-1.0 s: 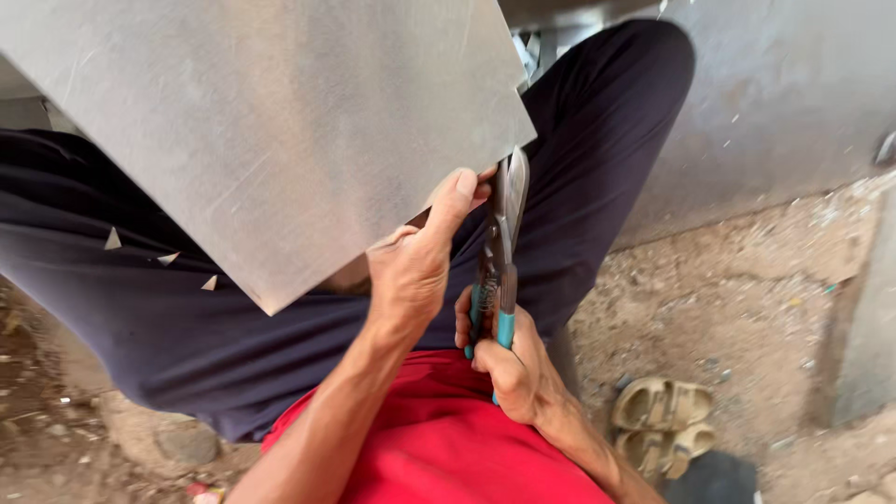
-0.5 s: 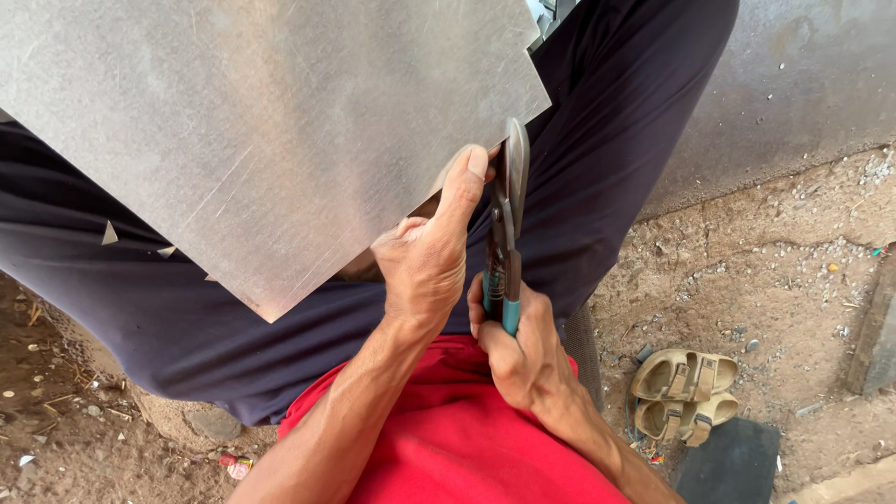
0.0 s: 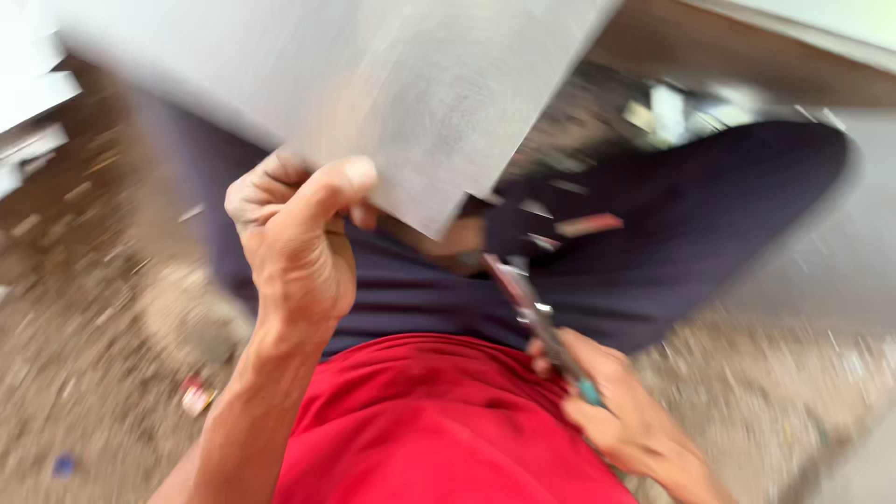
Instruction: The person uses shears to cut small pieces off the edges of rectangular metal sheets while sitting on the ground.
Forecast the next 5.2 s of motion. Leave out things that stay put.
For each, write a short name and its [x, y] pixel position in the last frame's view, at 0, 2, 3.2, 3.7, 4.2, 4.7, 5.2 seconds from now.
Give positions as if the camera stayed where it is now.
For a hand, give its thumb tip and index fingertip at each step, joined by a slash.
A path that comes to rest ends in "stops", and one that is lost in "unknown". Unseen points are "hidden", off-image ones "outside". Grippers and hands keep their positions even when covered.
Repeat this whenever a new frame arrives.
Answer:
teal-handled metal shears: [540, 325] hidden [509, 274] [598, 293] [552, 276] [447, 214] [481, 219]
rectangular metal sheet: [378, 84] outside stops
rectangular metal sheet: [833, 22] outside [537, 64] outside outside outside outside
left hand: [381, 164]/[384, 173] [467, 296]/[462, 242] [400, 225]/[352, 216] [618, 167]/[602, 155] [296, 101]/[299, 69] [239, 212]/[239, 181] [134, 136]/[150, 119]

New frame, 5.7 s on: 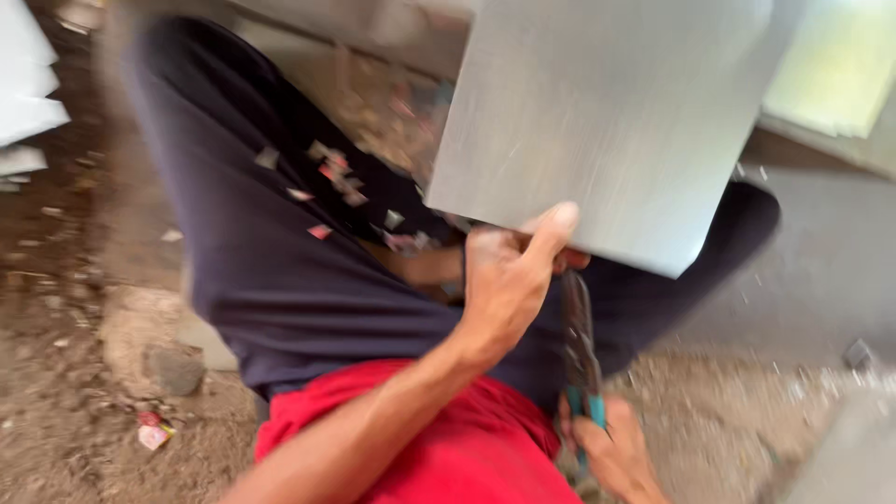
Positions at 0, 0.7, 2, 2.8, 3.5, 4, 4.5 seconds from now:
teal-handled metal shears: [581, 357] [592, 342] [629, 354] [582, 367] [546, 345] [537, 318] [612, 372]
rectangular metal sheet: [609, 119] [698, 202] [553, 177] [584, 171] [565, 172] [570, 163] [607, 157]
left hand: [562, 205]/[567, 239] [598, 267]/[596, 266] [666, 273]/[659, 258] [502, 265]/[488, 215] [492, 284]/[457, 226] [495, 294]/[462, 247] [564, 213]/[559, 204]
right hand: [579, 421]/[568, 418] [575, 430]/[556, 390] [593, 428]/[580, 390] [602, 465]/[565, 403] [567, 435]/[537, 377] [559, 392]/[548, 378] [597, 436]/[581, 425]

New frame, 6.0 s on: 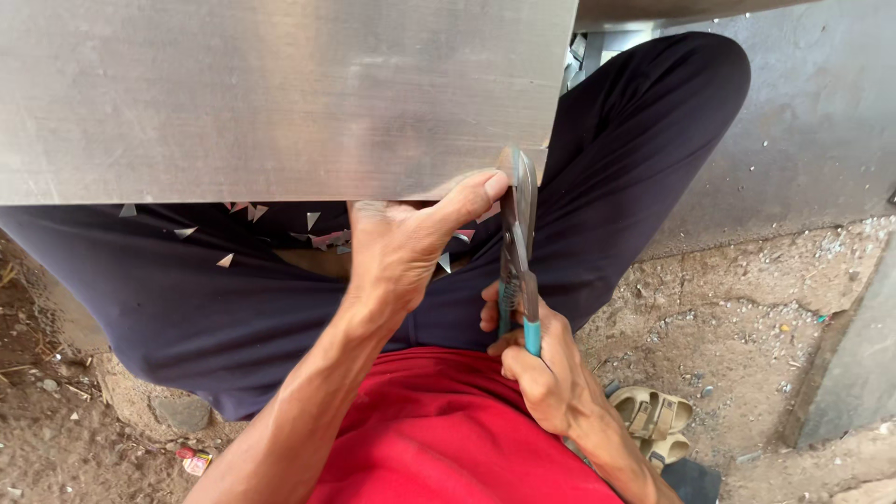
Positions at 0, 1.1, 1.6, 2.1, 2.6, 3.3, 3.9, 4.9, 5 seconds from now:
teal-handled metal shears: [518, 255] [543, 262] [525, 249] [467, 248] [519, 247] [416, 255] [425, 240] [410, 239] [390, 252]
rectangular metal sheet: [287, 98] [212, 89] [76, 133] [113, 126] outside outside outside stops
left hand: [497, 184]/[490, 168] [327, 213]/[343, 195] [303, 326]/[289, 224] [277, 261]/[247, 248] [111, 232]/[172, 245] outside outside outside [10, 207]/[22, 188]
right hand: [514, 356]/[492, 297] [575, 334]/[556, 325] [572, 328]/[539, 279] [532, 320]/[505, 287] [526, 273]/[515, 262] [479, 300]/[461, 301] [480, 297]/[461, 298] [461, 297]/[442, 293] [445, 310]/[420, 290]

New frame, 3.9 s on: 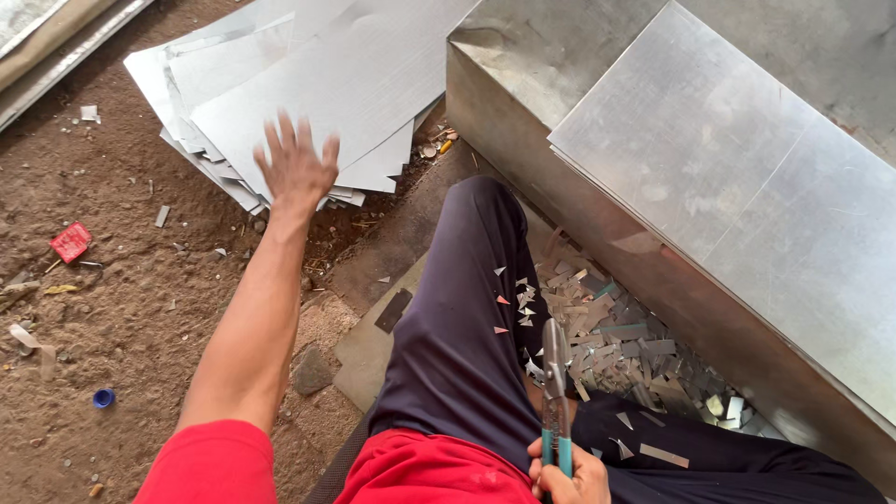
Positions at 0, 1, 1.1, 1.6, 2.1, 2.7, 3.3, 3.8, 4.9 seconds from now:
teal-handled metal shears: [554, 396] [573, 384] [565, 377] [567, 317] [575, 348] [605, 390] [606, 356] [640, 431] [593, 448]
rectangular metal sheet: [742, 182] [743, 154] [746, 162] [656, 174] [656, 175] [692, 213] [713, 261] [705, 258] [695, 275]
left hand: [348, 141]/[314, 120] [537, 172]/[533, 171] [537, 205]/[537, 202] [503, 234]/[486, 222] [540, 176]/[525, 184] [622, 251]/[621, 263] [607, 245]/[608, 250] [654, 252]/[622, 291] [678, 319]/[670, 322]
right hand: [549, 469]/[533, 455] [570, 447]/[556, 432] [567, 440]/[557, 414] [596, 383]/[575, 354] [615, 405]/[612, 405] [592, 457]/[577, 432] [600, 420]/[594, 410] [607, 493]/[595, 460] outside/[556, 469]

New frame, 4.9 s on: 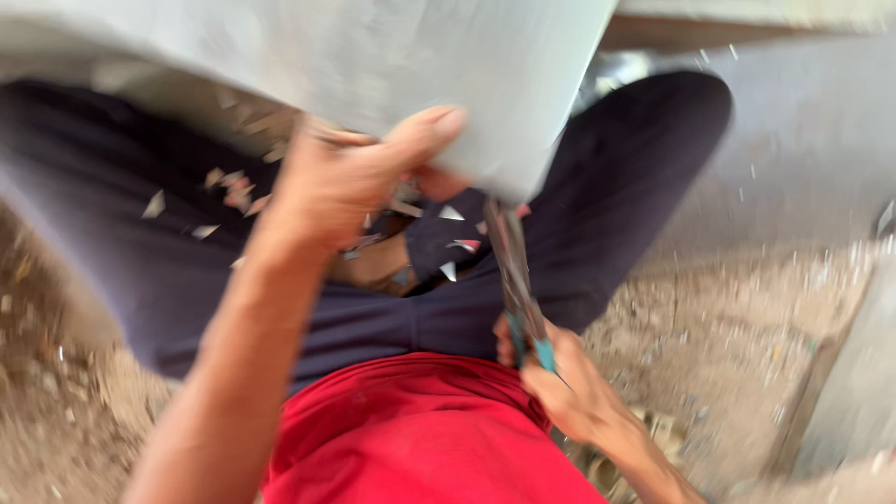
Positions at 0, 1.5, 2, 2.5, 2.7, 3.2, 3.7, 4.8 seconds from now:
teal-handled metal shears: [517, 287] [565, 259] [550, 262] [541, 272] [562, 288] [572, 266] [576, 264] [598, 339]
rectangular metal sheet: [392, 70] [367, 45] [439, 52] [357, 2] outside outside outside outside
left hand: [448, 127]/[451, 127] [449, 164]/[440, 162] [568, 183]/[564, 173] [504, 163]/[495, 165] [536, 173]/[530, 168] [518, 199]/[513, 201] [441, 160]/[448, 153] [595, 358]/[568, 391]
right hand: [530, 370]/[503, 336] [544, 356]/[524, 333] [517, 353]/[502, 310] [568, 340]/[570, 332] [550, 354]/[543, 349] [562, 342]/[547, 333] [563, 337]/[545, 324] [560, 293]/[557, 297]

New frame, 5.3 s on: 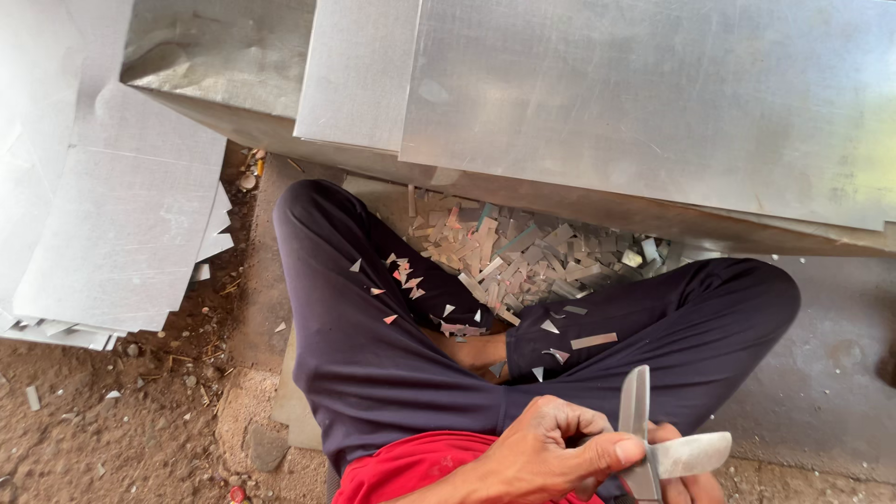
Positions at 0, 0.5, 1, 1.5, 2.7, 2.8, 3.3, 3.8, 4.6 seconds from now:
teal-handled metal shears: [644, 451] [578, 360] [670, 357] [543, 346] [576, 389] [573, 389] [570, 383] [588, 358] [550, 332]
rectangular metal sheet: [651, 98] [651, 98] [679, 125] [642, 179] [497, 216] [495, 217] [490, 222] [486, 206] [571, 164]
left hand: [624, 446]/[600, 478] [541, 276]/[545, 299] [481, 246]/[488, 271] [489, 263]/[500, 255] [571, 297]/[580, 297] [571, 300]/[580, 298] [569, 302]/[575, 293] [556, 294]/[553, 295] [453, 268]/[444, 229]
right hand: [629, 415]/[627, 405] [564, 433]/[553, 409] [606, 419]/[599, 395] [535, 425]/[519, 395] [532, 466]/[527, 398] [531, 464]/[529, 395] [530, 440]/[522, 414] [562, 420]/[561, 405] [575, 411]/[549, 373]

